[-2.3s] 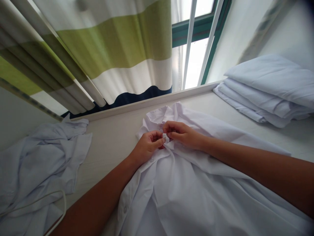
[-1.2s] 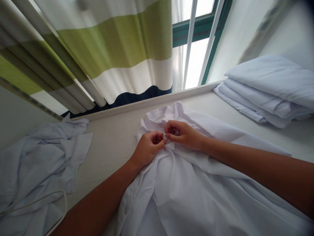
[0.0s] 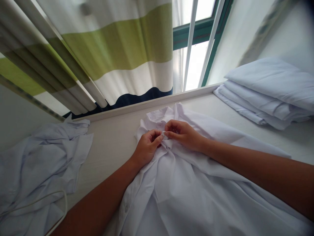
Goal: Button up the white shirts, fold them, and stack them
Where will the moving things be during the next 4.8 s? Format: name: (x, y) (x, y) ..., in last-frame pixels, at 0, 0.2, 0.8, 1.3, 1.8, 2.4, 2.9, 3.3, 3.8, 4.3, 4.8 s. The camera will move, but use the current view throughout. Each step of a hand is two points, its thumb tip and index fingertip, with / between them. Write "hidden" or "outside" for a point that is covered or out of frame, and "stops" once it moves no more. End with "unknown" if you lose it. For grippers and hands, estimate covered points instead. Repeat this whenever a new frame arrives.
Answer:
white button-up shirt: (190, 182) (190, 182) (190, 183) (189, 182) (185, 178) (181, 182) (188, 190) (184, 175) (183, 168) (181, 165) (179, 162)
left hand: (165, 136)/(165, 138) (167, 136)/(166, 139) (167, 137)/(163, 139) (156, 129)/(154, 132) (144, 125)/(146, 126) (132, 148)/(128, 153) (150, 130)/(152, 135) (155, 142)/(155, 142) (158, 141)/(155, 151) (161, 142)/(161, 146) (161, 144)/(157, 151)
right hand: (164, 134)/(167, 134) (165, 134)/(167, 134) (166, 132)/(168, 130) (167, 142)/(171, 141) (177, 140)/(178, 139) (166, 135)/(169, 135) (157, 135)/(162, 137) (164, 145)/(164, 138) (163, 149)/(162, 145) (162, 147)/(162, 142) (162, 147)/(162, 142)

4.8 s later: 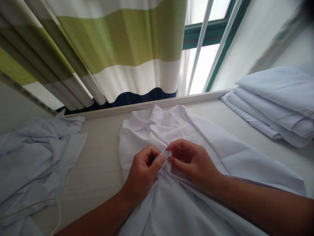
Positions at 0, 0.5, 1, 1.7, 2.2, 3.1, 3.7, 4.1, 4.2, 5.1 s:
left hand: (166, 155)/(160, 162) (166, 154)/(164, 160) (165, 155)/(163, 162) (167, 158)/(166, 163) (167, 158)/(171, 161) (167, 159)/(169, 164) (166, 160)/(168, 166) (166, 160)/(166, 166) stops
right hand: (167, 159)/(167, 152) (170, 154)/(169, 153) (169, 159)/(169, 153) (171, 159)/(171, 155) (171, 158)/(169, 158) (171, 161)/(167, 162) (171, 161)/(166, 164) (171, 162)/(169, 162) stops

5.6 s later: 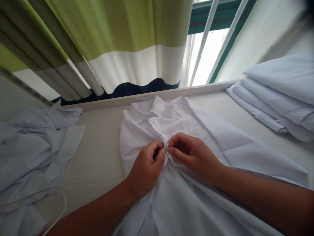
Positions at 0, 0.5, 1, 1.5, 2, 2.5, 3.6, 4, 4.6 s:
white button-up shirt: (188, 176) (188, 177) (188, 177) (188, 177) (188, 178) (187, 176) (184, 173) (184, 173) (192, 186)
left hand: (167, 148)/(165, 157) (167, 150)/(166, 158) (164, 151)/(163, 157) (167, 148)/(165, 155) (169, 148)/(166, 154) (167, 144)/(164, 152) (150, 142)/(149, 135) (144, 199)/(135, 190) (121, 215)/(119, 199)
right hand: (170, 150)/(170, 150) (168, 152)/(171, 153) (168, 150)/(169, 153) (169, 147)/(171, 151) (169, 146)/(172, 149) (169, 144)/(172, 148) (184, 125)/(179, 142) (216, 188)/(208, 172) (264, 213)/(241, 194)

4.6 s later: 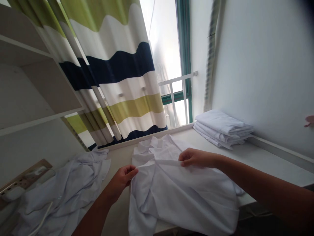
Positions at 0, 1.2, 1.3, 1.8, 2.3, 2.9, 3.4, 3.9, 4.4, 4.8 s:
white button-up shirt: (176, 183) (177, 174) stops
left hand: (141, 168)/(138, 173) (166, 158)/(161, 163) (166, 158)/(162, 163) (166, 161)/(166, 161) (165, 158)/(165, 165) (166, 159)/(163, 165) (166, 159)/(163, 166) (162, 157)/(162, 166) (163, 157)/(164, 166) (163, 156)/(165, 163)
right hand: (180, 166)/(181, 167) (164, 157)/(165, 160) (164, 158)/(165, 160) (165, 159)/(168, 160) (167, 158)/(169, 158) (166, 159)/(167, 160) (165, 158)/(165, 159) (165, 156)/(164, 158) stops

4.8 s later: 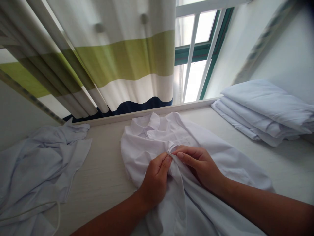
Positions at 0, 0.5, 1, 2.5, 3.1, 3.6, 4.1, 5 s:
left hand: (172, 155)/(174, 166) (166, 156)/(168, 154) (165, 153)/(164, 167) (168, 154)/(170, 167) (171, 156)/(171, 170) (173, 157)/(171, 172) (176, 161)/(175, 174) (180, 167)/(179, 175)
right hand: (177, 155)/(172, 157) (180, 161)/(166, 155) (182, 166)/(164, 159) (185, 169)/(171, 163) (185, 168)/(173, 166) (186, 170)/(175, 171) (182, 166)/(180, 161) (178, 163)/(176, 159)

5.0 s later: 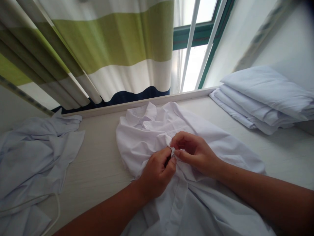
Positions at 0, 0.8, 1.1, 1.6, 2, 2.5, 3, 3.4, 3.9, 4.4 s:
left hand: (176, 157)/(175, 165) (180, 157)/(175, 165) (181, 158)/(173, 167) (178, 155)/(172, 167) (177, 158)/(176, 165) (176, 160)/(173, 167) (176, 158)/(171, 168) (176, 155)/(171, 168) (172, 151)/(168, 164) (172, 151)/(167, 164)

